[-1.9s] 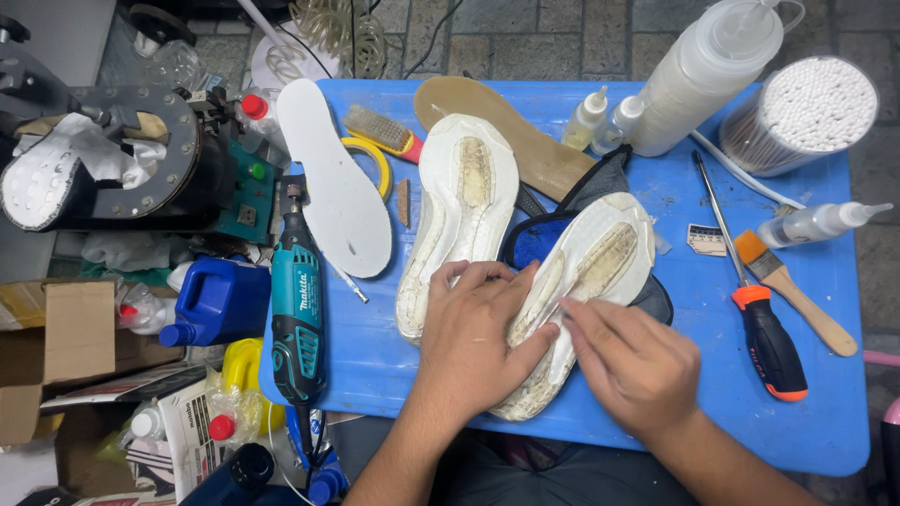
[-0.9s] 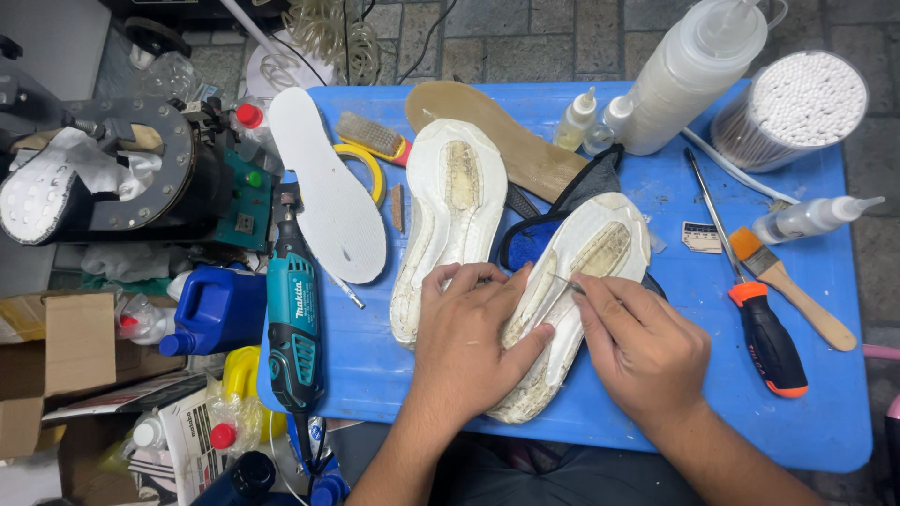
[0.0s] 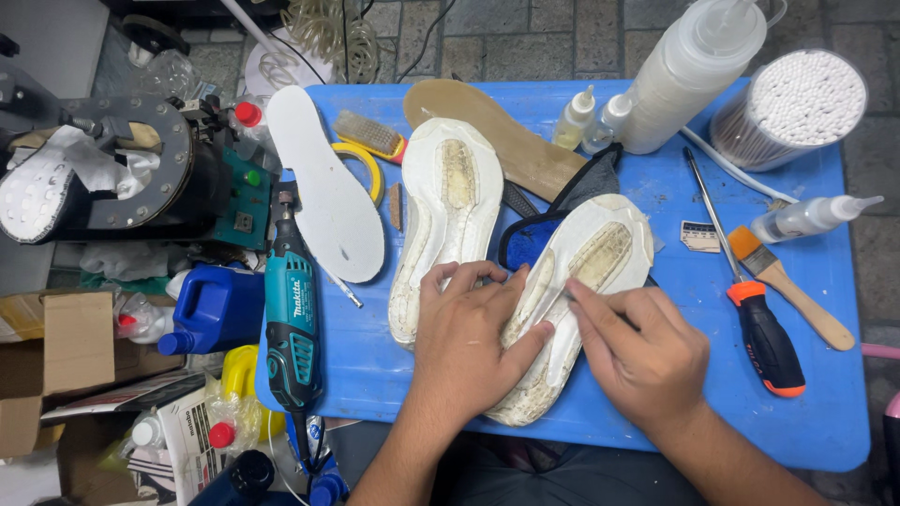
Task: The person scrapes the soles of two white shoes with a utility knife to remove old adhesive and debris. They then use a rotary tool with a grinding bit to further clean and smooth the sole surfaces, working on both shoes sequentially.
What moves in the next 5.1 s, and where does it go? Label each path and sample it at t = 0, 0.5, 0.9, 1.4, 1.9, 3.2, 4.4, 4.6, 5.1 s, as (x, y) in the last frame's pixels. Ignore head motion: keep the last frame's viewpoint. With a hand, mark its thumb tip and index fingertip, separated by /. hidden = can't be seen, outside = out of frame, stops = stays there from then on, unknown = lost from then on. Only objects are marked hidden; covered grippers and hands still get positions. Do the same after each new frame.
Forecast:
black utility knife: (568, 292) (574, 288) (561, 294) (584, 274) (573, 286) (605, 294) (595, 304) (594, 311) (596, 301)
right hand: (580, 310)/(572, 281) (582, 302)/(579, 277) (574, 304)/(569, 282) (589, 285)/(589, 264) (580, 300)/(577, 275) (588, 293)/(587, 267) (576, 304)/(580, 275) (575, 308)/(576, 280) (579, 303)/(581, 274)

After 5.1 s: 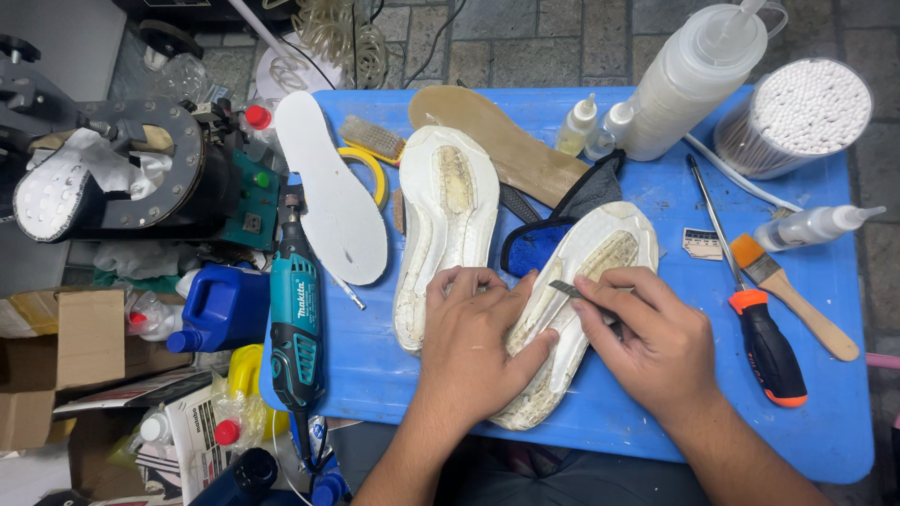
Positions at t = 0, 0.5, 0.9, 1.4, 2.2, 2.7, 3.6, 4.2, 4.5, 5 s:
black utility knife: (598, 308) (604, 308) (592, 325) (615, 310) (605, 320) (616, 311) (610, 321) (609, 299) (611, 304) (608, 311)
right hand: (580, 309)/(583, 281) (580, 304)/(586, 286) (568, 326)/(569, 304) (568, 300)/(579, 290) (565, 316)/(564, 296) (569, 303)/(571, 284) (564, 329)/(560, 303) (573, 287)/(579, 277) (574, 290)/(580, 281) (568, 297)/(574, 288)

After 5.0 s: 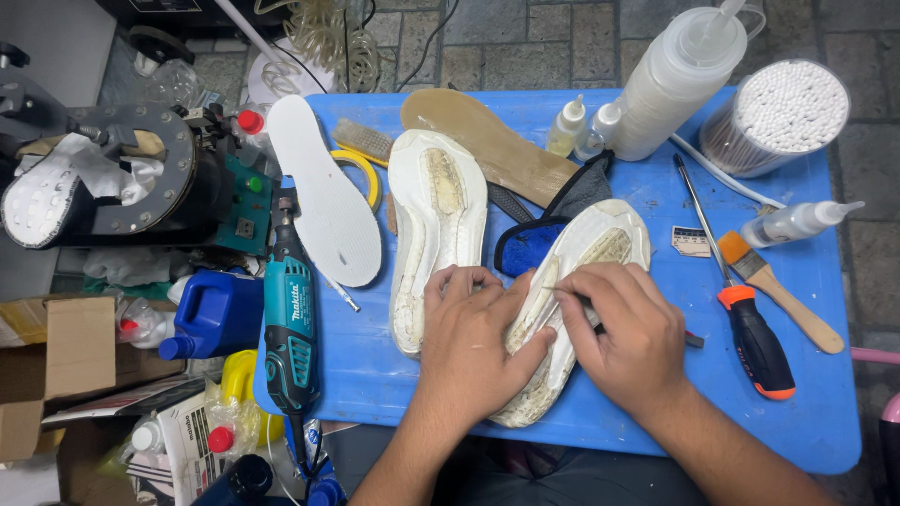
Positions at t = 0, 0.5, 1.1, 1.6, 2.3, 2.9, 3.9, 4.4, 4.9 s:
white shoe with worn sole: (568, 311) (567, 309) (568, 313) (570, 313) (572, 312) (571, 311) (573, 307) (563, 264) (562, 224)
black utility knife: (602, 308) (608, 310) (604, 306) (607, 319) (611, 297) (601, 306) (605, 317) (665, 287) (655, 266)
left hand: (551, 337)/(532, 274) (548, 335)/(532, 272) (551, 338)/(532, 273) (551, 338)/(537, 274) (553, 340)/(539, 275) (554, 338)/(535, 274) (556, 337)/(529, 270) (535, 300)/(512, 246) (530, 275)/(517, 235)
right hand: (562, 295)/(568, 286) (562, 294)/(565, 283) (565, 286)/(569, 280) (561, 310)/(561, 298) (578, 271)/(584, 265) (567, 292)/(573, 283) (569, 298)/(574, 292) (636, 275)/(651, 265) (638, 266)/(638, 236)

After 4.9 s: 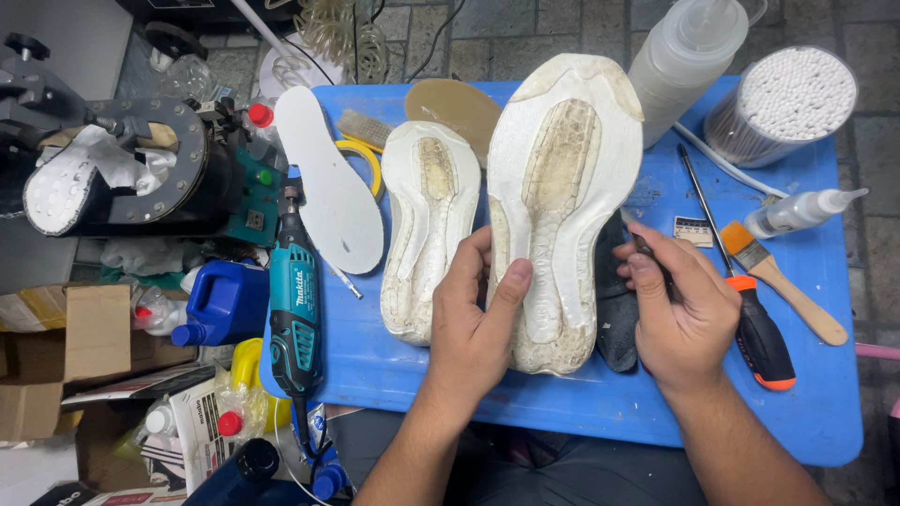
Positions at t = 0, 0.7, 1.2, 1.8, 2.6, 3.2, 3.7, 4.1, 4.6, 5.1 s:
black utility knife: (650, 257) (632, 258) (654, 334) (662, 337) (646, 335) (654, 341) (650, 342) (646, 343) (649, 346) (650, 351)
left hand: (524, 266)/(513, 227) (552, 261)/(533, 214) (544, 273)/(521, 216) (548, 272)/(525, 218) (550, 272)/(529, 220) (553, 276)/(531, 217) stops
right hand: (633, 258)/(633, 228) (625, 271)/(620, 223) (652, 349)/(637, 312) (660, 352)/(638, 315) (642, 351)/(621, 317) (652, 356)/(623, 318) (649, 358)/(619, 319) (641, 358)/(619, 323) stops

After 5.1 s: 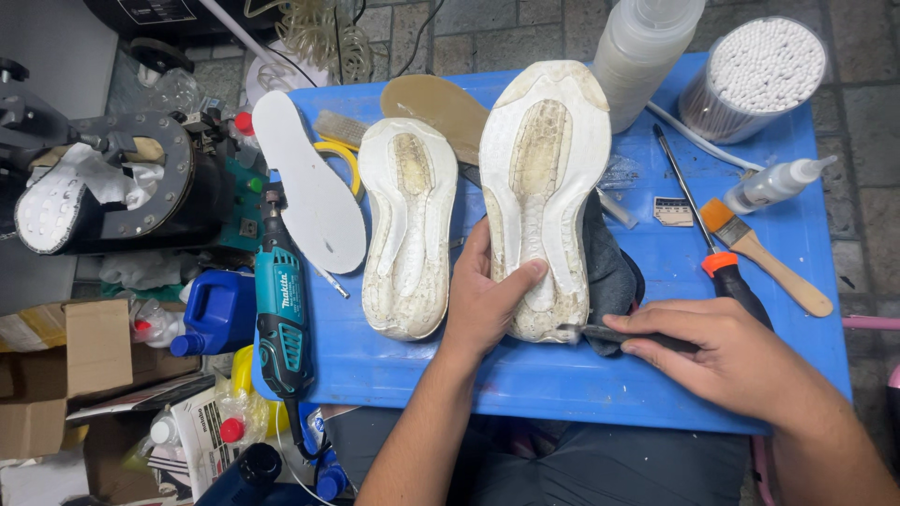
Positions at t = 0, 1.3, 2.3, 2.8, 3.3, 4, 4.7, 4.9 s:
white shoe with worn sole: (541, 202) (518, 217) (520, 222) (507, 227) stops
black utility knife: (640, 339) (618, 307) (659, 304) (601, 291) (589, 285) (625, 291) stops
left hand: (540, 265)/(516, 207) (533, 268)/(510, 218) (541, 270)/(515, 226) (516, 262)/(500, 219) stops
right hand: (633, 353)/(611, 318) (611, 318)/(611, 294) (608, 326)/(609, 303) (602, 303)/(601, 283) (588, 293)/(592, 283) (596, 296)/(591, 276) (593, 298)/(580, 271) (603, 304)/(587, 278)

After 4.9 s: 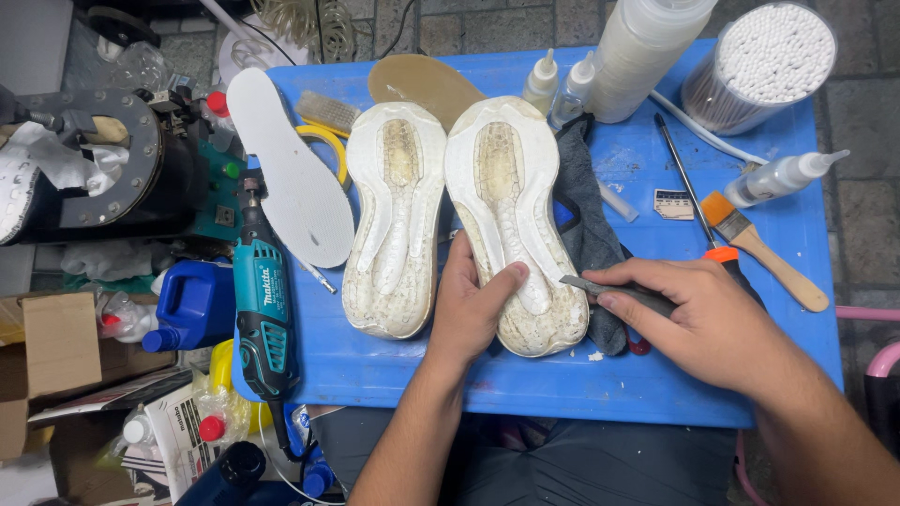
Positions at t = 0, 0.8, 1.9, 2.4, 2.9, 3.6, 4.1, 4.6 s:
black utility knife: (633, 297) (629, 297) (633, 305) (633, 307) (647, 315) (650, 316) (636, 316) (638, 314)
left hand: (517, 268)/(500, 218) (519, 268)/(504, 218) (521, 270)/(507, 221) (522, 271)/(508, 219) (526, 273)/(512, 227) (523, 268)/(509, 221) (510, 249)/(506, 218) (494, 252)/(506, 220)
right hand: (608, 305)/(590, 277) (602, 306)/(583, 278) (610, 314)/(585, 282) (611, 317)/(590, 290) (619, 324)/(598, 293) (624, 326)/(608, 298) (601, 339)/(596, 292) (608, 331)/(602, 290)

